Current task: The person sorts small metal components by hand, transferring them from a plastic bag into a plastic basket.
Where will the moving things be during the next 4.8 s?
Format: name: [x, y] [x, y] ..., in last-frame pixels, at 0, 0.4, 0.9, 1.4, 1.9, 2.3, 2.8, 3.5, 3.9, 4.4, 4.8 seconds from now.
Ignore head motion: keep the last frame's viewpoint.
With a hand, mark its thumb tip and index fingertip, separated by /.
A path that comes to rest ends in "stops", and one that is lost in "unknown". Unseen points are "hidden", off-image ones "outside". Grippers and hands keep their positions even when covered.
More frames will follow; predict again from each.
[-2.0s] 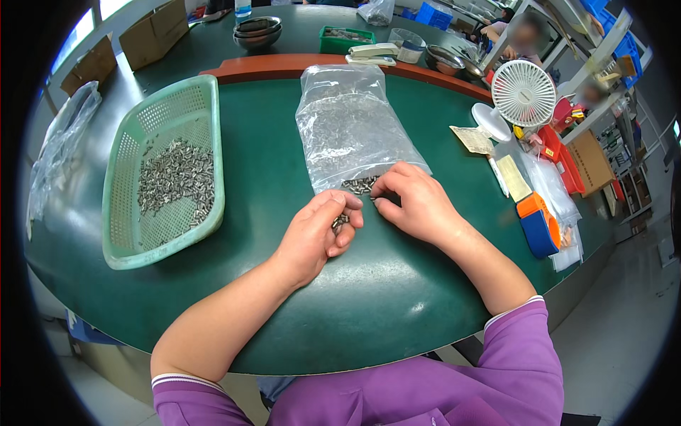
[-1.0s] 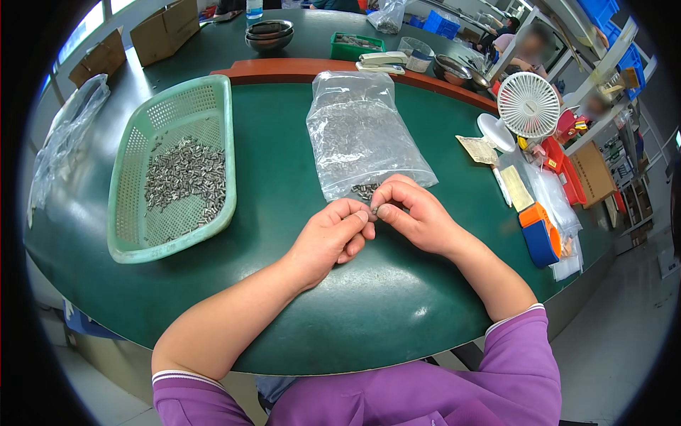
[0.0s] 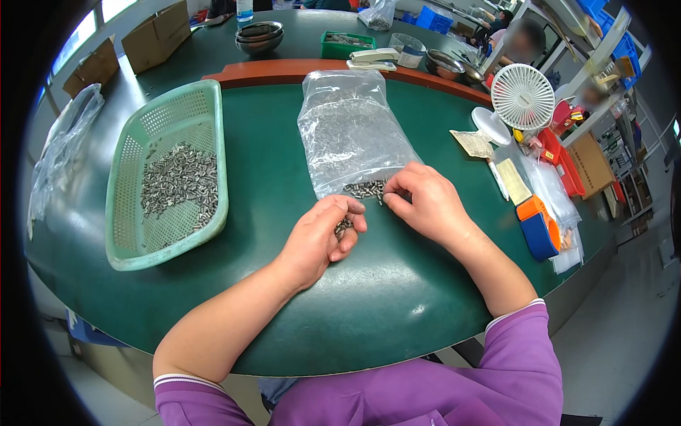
handful of small metal components: [343, 226] hidden hidden hidden [337, 225] [324, 219] hidden hidden [339, 222] [341, 226] [300, 208]
right hand: [392, 197]/[396, 194] [388, 208]/[394, 202] [386, 202]/[392, 195] [384, 206]/[386, 198] [376, 210]/[376, 205] [365, 208]/[369, 201] [353, 204]/[353, 199] [372, 219]/[373, 211] [372, 223]/[366, 212] [376, 201]/[370, 189] [350, 258]/[364, 248]

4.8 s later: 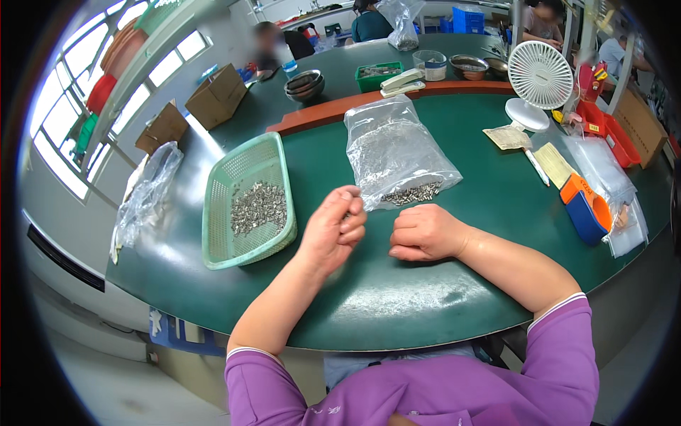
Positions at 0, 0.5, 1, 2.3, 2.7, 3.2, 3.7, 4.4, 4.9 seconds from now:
light green plastic basket: [249, 200] [249, 200] [243, 198] [232, 200] [238, 193] [258, 181] [257, 200] stops
left hand: [347, 192]/[357, 190] [241, 188]/[244, 185] [213, 240]/[210, 230] [213, 254]/[201, 240] [219, 248]/[205, 234] [213, 218]/[210, 199] [223, 228]/[200, 203] [291, 211]/[289, 189] [290, 205]/[284, 199]
right hand: [393, 253]/[404, 244] [387, 247]/[402, 238] [382, 246]/[396, 237] [384, 245]/[398, 237] [387, 245]/[400, 237] stops

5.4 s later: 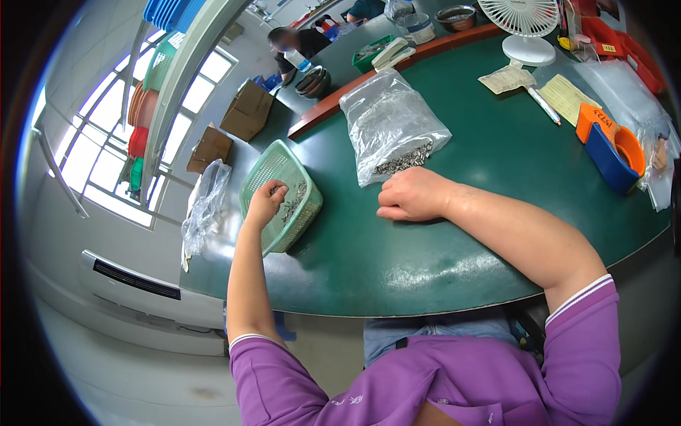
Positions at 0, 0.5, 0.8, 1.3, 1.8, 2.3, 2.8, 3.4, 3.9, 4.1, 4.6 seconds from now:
left hand: [286, 190]/[285, 189] [294, 225]/[288, 208] [297, 218]/[297, 202] [286, 197]/[285, 191] [301, 210]/[305, 189] [298, 207]/[300, 199] [281, 199]/[277, 188] [353, 196]/[344, 163] [365, 190]/[355, 158] unknown
right hand: [384, 214]/[395, 207] [384, 214]/[397, 206] [385, 214]/[398, 206] [383, 214]/[396, 206] [384, 213]/[396, 206] [384, 214]/[395, 206] [373, 205]/[377, 197] [456, 348]/[435, 369] [385, 343]/[365, 366] [302, 321]/[287, 347] [476, 339]/[461, 368]

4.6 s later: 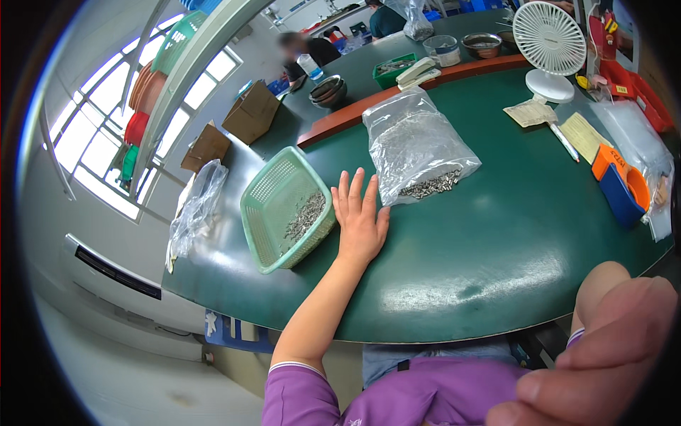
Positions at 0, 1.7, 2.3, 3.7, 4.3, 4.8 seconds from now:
left hand: [388, 209]/[380, 176] [407, 218]/[403, 187] [425, 231]/[427, 191] [425, 237]/[422, 184] [412, 220]/[413, 202] [418, 221]/[420, 227]
right hand: [568, 356]/[550, 384] [470, 186]/[464, 176] [451, 196]/[443, 189] [451, 204]/[451, 198] [446, 205]/[446, 200] [429, 222]/[426, 213]

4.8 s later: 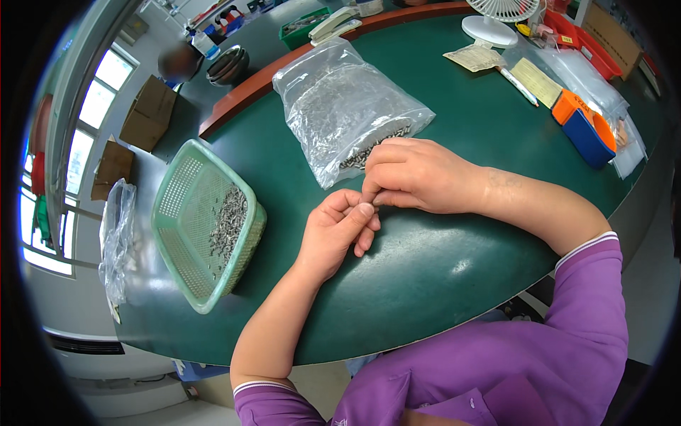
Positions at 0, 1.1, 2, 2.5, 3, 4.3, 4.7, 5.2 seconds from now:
left hand: [366, 202]/[370, 208] [343, 192]/[356, 187] [340, 187]/[353, 187] unknown
right hand: [381, 200]/[375, 190] [390, 174]/[384, 169] [397, 180]/[391, 173] [403, 182]/[402, 175] [407, 181]/[407, 174] [381, 197]/[371, 186] [386, 174]/[380, 165] [383, 185]/[382, 177]

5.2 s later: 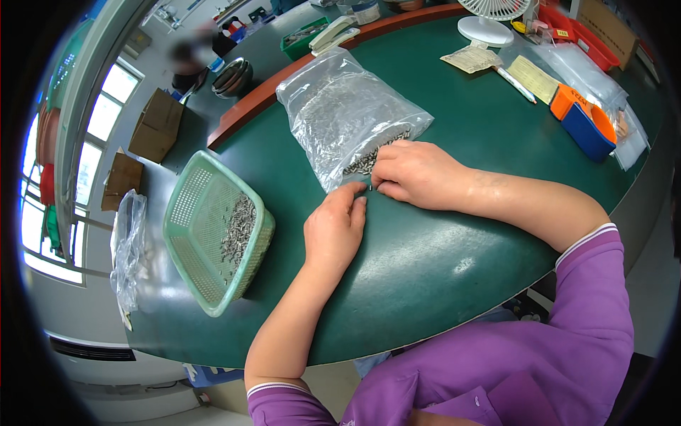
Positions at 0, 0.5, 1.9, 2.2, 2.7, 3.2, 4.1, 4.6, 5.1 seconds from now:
left hand: [361, 201]/[359, 190] [366, 201]/[366, 193] [362, 199]/[375, 206] [370, 203]/[373, 207] [368, 203]/[373, 201] [345, 193]/[357, 191] [343, 188]/[353, 201] unknown
right hand: [386, 189]/[385, 182] [386, 191]/[382, 183] [375, 197]/[375, 196] [380, 206]/[376, 196] [382, 168]/[374, 162] [394, 170]/[388, 166] [397, 172]/[393, 166] [397, 179]/[398, 168] [402, 181]/[398, 174]

